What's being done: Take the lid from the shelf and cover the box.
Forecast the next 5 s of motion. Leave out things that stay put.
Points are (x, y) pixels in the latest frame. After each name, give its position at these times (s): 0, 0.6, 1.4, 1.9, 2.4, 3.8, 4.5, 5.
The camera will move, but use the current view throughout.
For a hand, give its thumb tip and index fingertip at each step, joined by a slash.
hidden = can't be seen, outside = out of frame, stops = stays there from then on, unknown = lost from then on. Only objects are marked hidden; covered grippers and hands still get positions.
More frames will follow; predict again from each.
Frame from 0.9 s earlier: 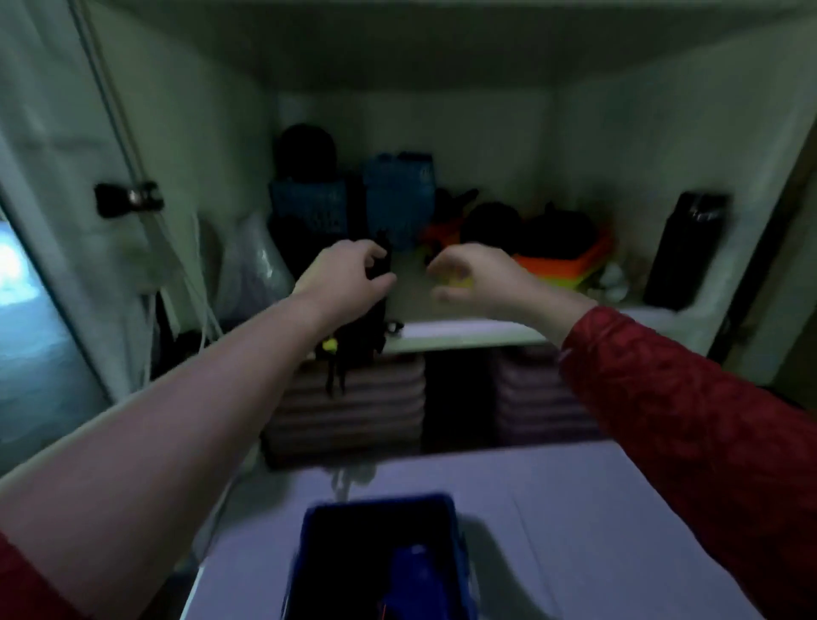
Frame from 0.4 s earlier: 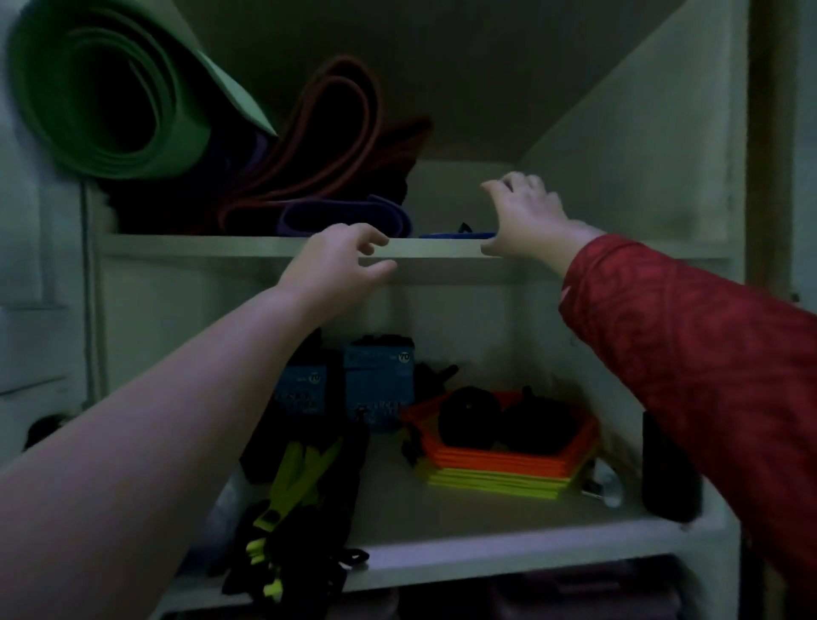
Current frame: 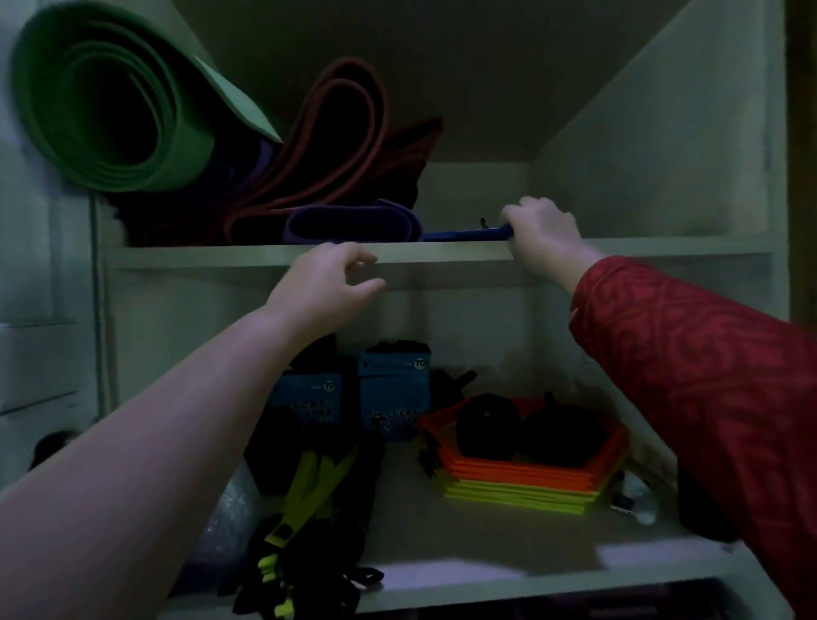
blue plastic lid with handle: (472, 234) (472, 260) outside outside outside outside outside outside
left hand: (384, 279)/(374, 255) (374, 333)/(334, 238) outside outside outside outside outside outside
right hand: (516, 238)/(507, 228) (562, 265)/(555, 251) outside outside outside outside outside outside

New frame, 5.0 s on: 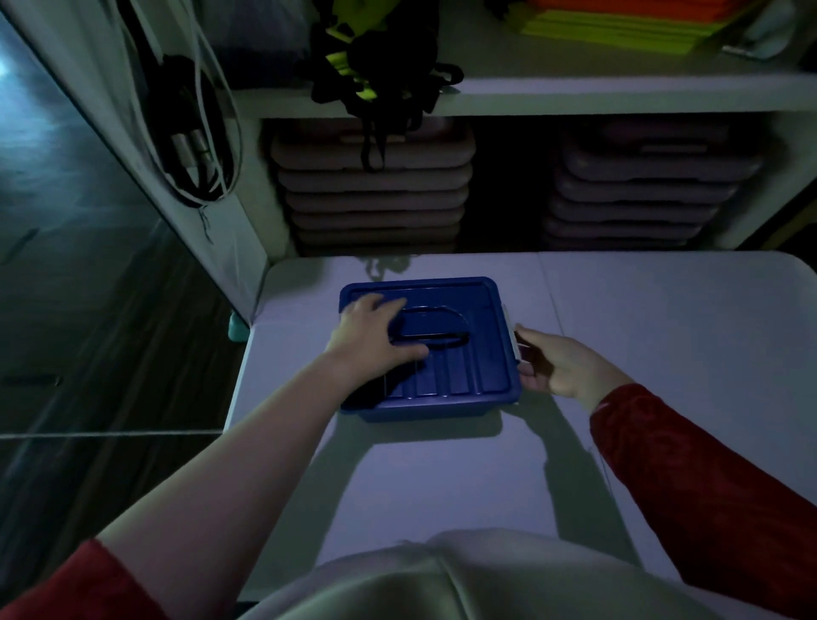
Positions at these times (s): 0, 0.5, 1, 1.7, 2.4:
blue plastic lid with handle: (429, 344) (429, 341) (431, 340) (423, 341) (345, 273)
blue plastic storage box: (430, 408) (513, 383) (557, 378) (504, 376) (303, 259)
left hand: (425, 346)/(400, 297) (435, 368)/(432, 319) (434, 371)/(431, 320) (343, 334)/(318, 335) (274, 275)/(278, 285)
right hand: (513, 327)/(503, 340) (500, 318)/(494, 335) (500, 332)/(488, 341) (483, 326)/(495, 335) (400, 262)/(419, 272)

